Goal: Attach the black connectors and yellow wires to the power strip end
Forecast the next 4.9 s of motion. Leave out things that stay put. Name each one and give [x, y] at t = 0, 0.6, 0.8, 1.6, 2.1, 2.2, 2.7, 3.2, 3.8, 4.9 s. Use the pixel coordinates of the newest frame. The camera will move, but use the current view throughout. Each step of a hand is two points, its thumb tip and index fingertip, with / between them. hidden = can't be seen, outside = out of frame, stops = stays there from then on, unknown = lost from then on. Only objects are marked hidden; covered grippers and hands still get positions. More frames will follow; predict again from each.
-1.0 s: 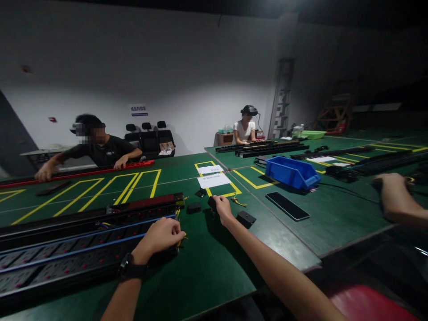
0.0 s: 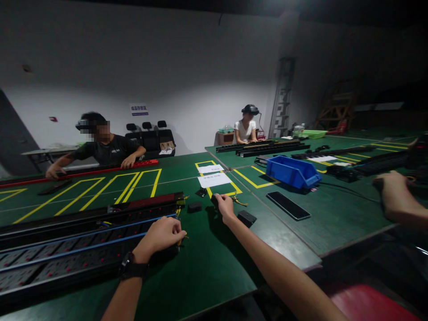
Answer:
black connector block: [215, 200] [218, 198] [219, 200] [198, 221] [193, 229] [193, 230] [191, 241] [197, 249] [195, 248] [191, 242]
left hand: [185, 232]/[177, 239] [187, 232]/[177, 241] [187, 232]/[176, 241] [188, 223]/[177, 240] [186, 226]/[175, 240] stops

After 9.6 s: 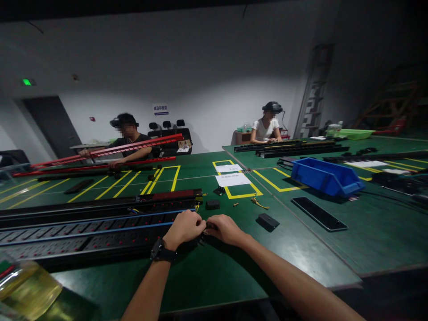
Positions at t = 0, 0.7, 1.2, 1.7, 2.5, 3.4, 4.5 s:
left hand: [203, 221]/[199, 231] [203, 221]/[198, 231] [203, 221]/[199, 231] [203, 221]/[199, 231] [199, 213]/[194, 223] stops
right hand: [206, 232]/[211, 231] [206, 232]/[210, 231] [206, 232]/[211, 231] [206, 232]/[211, 231] [218, 215]/[213, 207] [215, 213]/[213, 204] [215, 213]/[213, 205]

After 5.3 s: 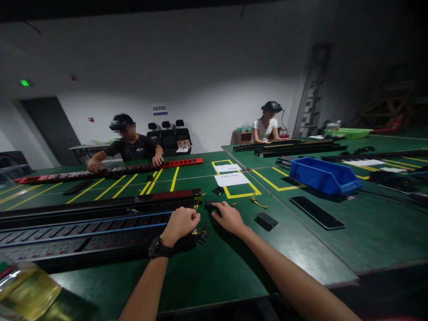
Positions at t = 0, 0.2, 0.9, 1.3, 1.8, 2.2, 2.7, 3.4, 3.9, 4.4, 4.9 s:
black plastic cover: [211, 206] [211, 206] [211, 206] [211, 206] [210, 207] [209, 209] [210, 212] [213, 206] [221, 209] stops
left hand: [198, 214]/[193, 224] [198, 214]/[193, 224] [198, 214]/[193, 224] [198, 214]/[193, 224] [198, 214]/[193, 225] [198, 214]/[194, 224] [198, 214]/[193, 224] [198, 214]/[193, 224] [188, 204]/[185, 213] stops

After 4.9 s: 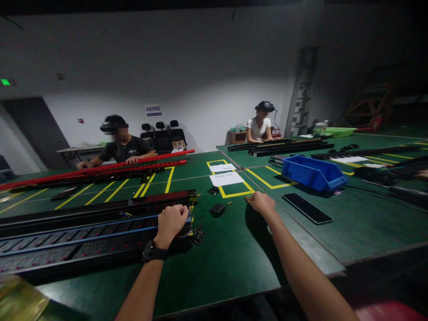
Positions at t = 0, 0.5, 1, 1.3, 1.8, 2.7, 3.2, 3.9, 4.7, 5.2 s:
short yellow wire: [248, 200] [241, 204] stops
short yellow wire: hidden [241, 194] [243, 193] [247, 196] [241, 194] [199, 212] [200, 210] [195, 210] stops
left hand: [185, 207]/[182, 215] [185, 207]/[182, 216] [185, 207]/[182, 216] [185, 207]/[182, 215] [185, 207]/[182, 216] [197, 215]/[198, 216] [194, 212]/[195, 213] [188, 200]/[188, 207] [191, 211]/[190, 214] [191, 214]/[191, 215]
right hand: [251, 201]/[250, 202] [241, 193]/[242, 196] [245, 194]/[244, 198] [253, 198]/[249, 194] [245, 194]/[244, 195] [203, 214]/[200, 214] [205, 210]/[202, 200] [209, 206]/[208, 207] [208, 206]/[207, 211] [207, 208]/[208, 215]

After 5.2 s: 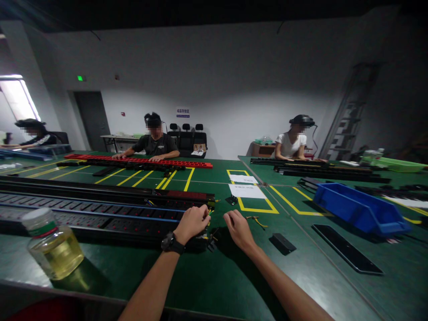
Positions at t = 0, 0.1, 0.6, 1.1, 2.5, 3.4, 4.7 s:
right hand: [225, 214]/[225, 221] [225, 214]/[225, 222] [224, 215]/[225, 224] [223, 217]/[226, 225] [218, 225]/[223, 235] [219, 226]/[223, 235] [236, 219]/[234, 211]

